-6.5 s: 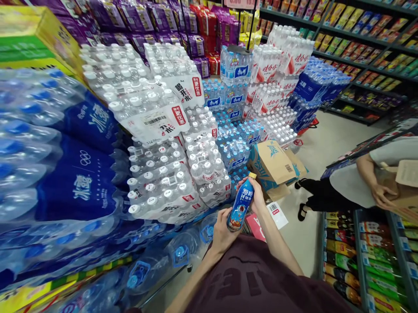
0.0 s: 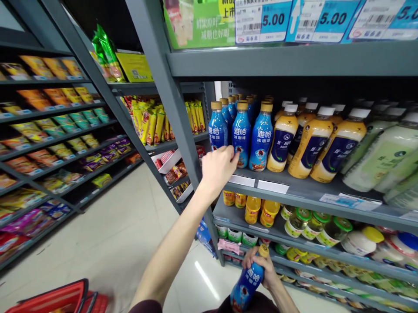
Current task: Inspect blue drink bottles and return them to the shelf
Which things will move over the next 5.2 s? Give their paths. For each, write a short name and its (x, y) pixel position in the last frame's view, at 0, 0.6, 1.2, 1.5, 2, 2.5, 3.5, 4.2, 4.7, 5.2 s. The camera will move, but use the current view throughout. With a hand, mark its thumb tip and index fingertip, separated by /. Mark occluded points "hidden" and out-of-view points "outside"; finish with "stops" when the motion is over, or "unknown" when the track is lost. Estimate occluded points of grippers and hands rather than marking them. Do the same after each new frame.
blue iced coffee bottle with gold cap: (249, 281) (253, 277) (273, 236) (272, 235) (295, 233) (237, 140) (212, 140) (212, 144) (212, 144) hidden
left hand: (236, 154)/(231, 157) (225, 155)/(226, 157) (264, 275)/(251, 235) (262, 267)/(247, 237) (258, 268)/(242, 247) (266, 303)/(276, 288) (269, 308)/(278, 292) (279, 305)/(281, 287) unknown
right hand: (253, 256)/(254, 261) (256, 257)/(256, 262) (291, 195)/(288, 207) (288, 199)/(281, 201) (278, 264)/(300, 212) (218, 154)/(235, 116) (201, 150)/(214, 117) (208, 151)/(218, 125) outside outside

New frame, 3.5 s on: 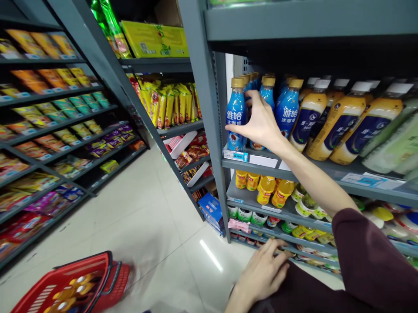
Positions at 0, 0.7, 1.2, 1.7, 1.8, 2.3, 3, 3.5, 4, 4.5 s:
right hand: (226, 128)/(239, 93) (238, 126)/(248, 100) (252, 276)/(245, 281) (261, 290)/(260, 294) (261, 296)/(258, 301) (223, 272)/(216, 275) (123, 301)/(126, 304) (62, 255)/(87, 247) (15, 272)/(26, 271) outside

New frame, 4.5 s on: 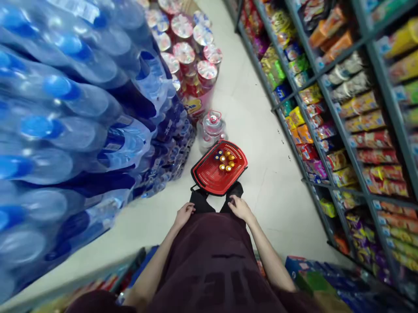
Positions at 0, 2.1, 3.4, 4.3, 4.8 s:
left hand: (192, 208)/(195, 207) (256, 223)/(239, 218) unknown
right hand: (229, 203)/(229, 198) (252, 225)/(246, 229) outside outside unknown

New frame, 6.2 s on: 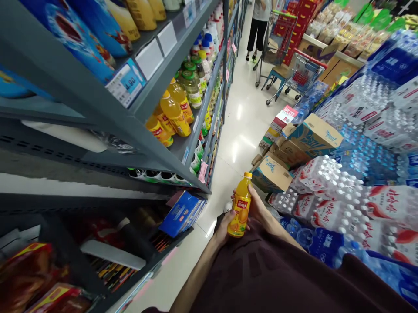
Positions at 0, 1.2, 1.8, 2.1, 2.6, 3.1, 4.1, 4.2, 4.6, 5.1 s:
orange juice bottle with yellow cap: (240, 206) (309, 216) (315, 225) (315, 226) (311, 224) (305, 219) (300, 219) (300, 219) (297, 216) (303, 215)
left hand: (235, 210)/(248, 214) (308, 224)/(301, 220) (316, 234)/(307, 226) (315, 236)/(307, 227) (310, 233)/(302, 225) (302, 226)/(293, 220) (291, 216)/(302, 224) (291, 216)/(301, 224) (295, 216)/(292, 217) (306, 224)/(294, 219)
right hand: (248, 184)/(239, 189) (319, 192)/(310, 194) (324, 196)/(318, 202) (324, 197)/(318, 203) (318, 195)/(311, 199) (308, 196)/(305, 195) (301, 194)/(297, 196) (301, 193)/(297, 196) (295, 193)/(291, 193) (303, 189)/(296, 190)

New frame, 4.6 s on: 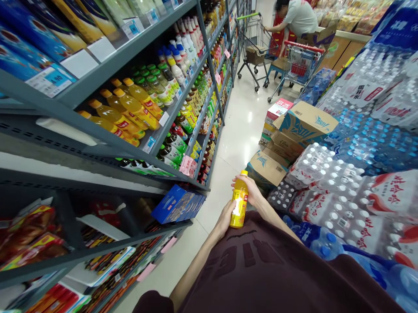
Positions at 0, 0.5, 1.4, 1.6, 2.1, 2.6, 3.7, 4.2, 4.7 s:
orange juice bottle with yellow cap: (240, 200) (242, 198) (240, 194) (234, 193) (230, 203) (229, 200) (204, 177) (155, 126) (117, 115)
left hand: (236, 199)/(240, 203) (241, 206)/(236, 202) (245, 213)/(236, 195) (240, 213)/(235, 205) (225, 205)/(239, 203) (239, 204)/(230, 196) (205, 178)/(200, 168) (159, 128)/(154, 120) (117, 111)/(110, 112)
right hand: (237, 176)/(238, 177) (245, 172)/(240, 174) (241, 174)/(242, 177) (241, 176)/(237, 175) (229, 178)/(224, 177) (224, 183)/(228, 187) (207, 184)/(202, 167) (207, 149)/(210, 142) (205, 150)/(208, 151)

